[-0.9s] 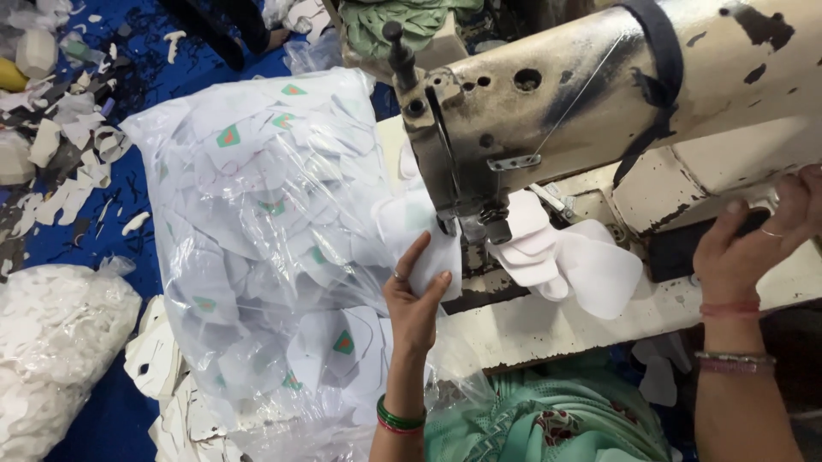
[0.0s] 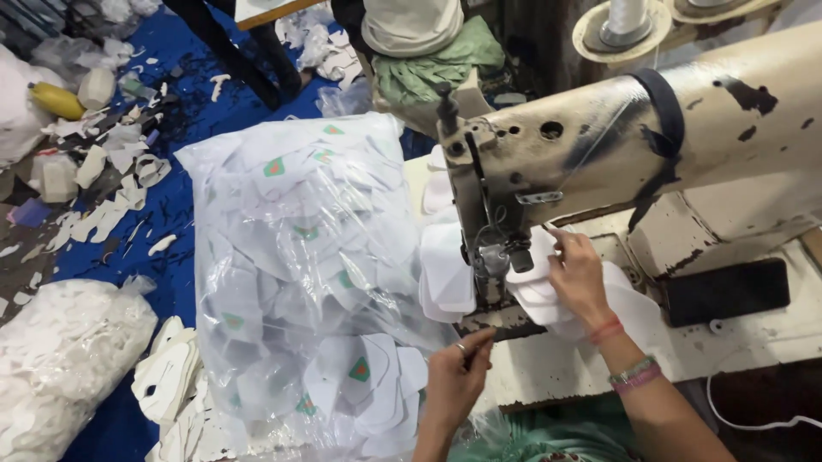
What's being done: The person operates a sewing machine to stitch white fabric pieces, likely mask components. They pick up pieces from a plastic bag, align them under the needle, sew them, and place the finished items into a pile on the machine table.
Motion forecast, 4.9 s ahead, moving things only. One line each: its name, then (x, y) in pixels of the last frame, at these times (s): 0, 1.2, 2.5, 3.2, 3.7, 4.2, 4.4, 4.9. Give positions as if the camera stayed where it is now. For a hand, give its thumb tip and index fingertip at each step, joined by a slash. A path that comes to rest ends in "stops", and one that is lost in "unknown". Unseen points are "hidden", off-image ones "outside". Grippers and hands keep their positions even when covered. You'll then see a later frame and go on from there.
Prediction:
plain white fabric piece: (537, 261) (538, 316) (523, 325) (518, 325) (490, 353) (481, 331) (456, 299) (441, 273)
white fabric piece with green-orange logo: (352, 372) (344, 373) (514, 356) (514, 343) (493, 360) (485, 336) (456, 302) (441, 276)
left hand: (488, 343)/(488, 329) (373, 399)/(373, 384) (513, 378)/(502, 356) (515, 375)/(470, 321) (488, 342)/(481, 331) (477, 312)/(474, 303) (452, 284)/(453, 277) (457, 323)/(417, 297)
right hand: (554, 256)/(552, 232) (566, 336)/(562, 324) (562, 358)/(540, 340) (543, 365)/(528, 337) (546, 388)/(540, 338) (531, 362)/(515, 338) (502, 326)/(487, 304) (480, 302)/(469, 280)

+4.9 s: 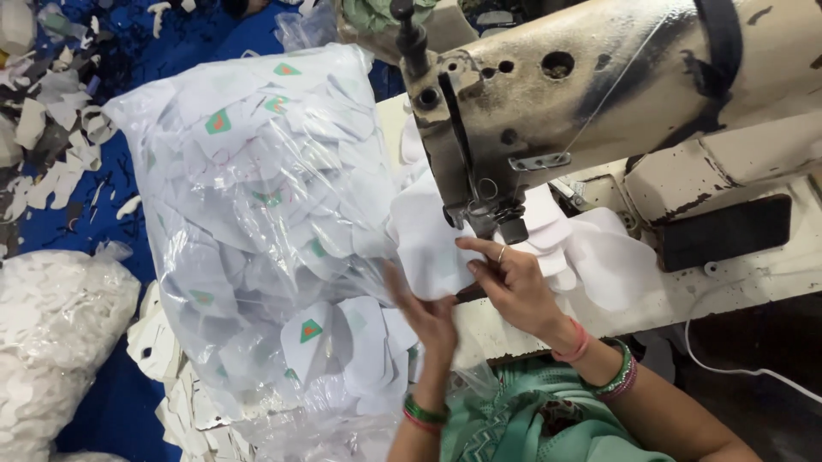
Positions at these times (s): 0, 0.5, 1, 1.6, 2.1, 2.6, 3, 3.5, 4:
plain white fabric piece: (429, 241) (432, 231) (431, 228) (419, 230) (416, 251) (418, 249) (416, 242) (414, 243) (406, 234)
white fabric piece with green-orange logo: (429, 244) (432, 231) (431, 228) (419, 230) (416, 251) (418, 249) (416, 242) (414, 243) (406, 234)
left hand: (449, 293)/(404, 266) (458, 259)/(443, 236) (465, 260)/(442, 227) (468, 256)/(430, 221) (458, 283)/(429, 255) (446, 271)/(433, 241) (442, 268)/(433, 237) (455, 269)/(439, 233) (457, 247)/(434, 213)
right hand: (473, 269)/(460, 245) outside (802, 212)/outside (547, 308)/(541, 292) (469, 258)/(461, 259) (467, 257)/(462, 257) (455, 277)/(464, 282) (468, 258)/(470, 262) (482, 264)/(475, 263)

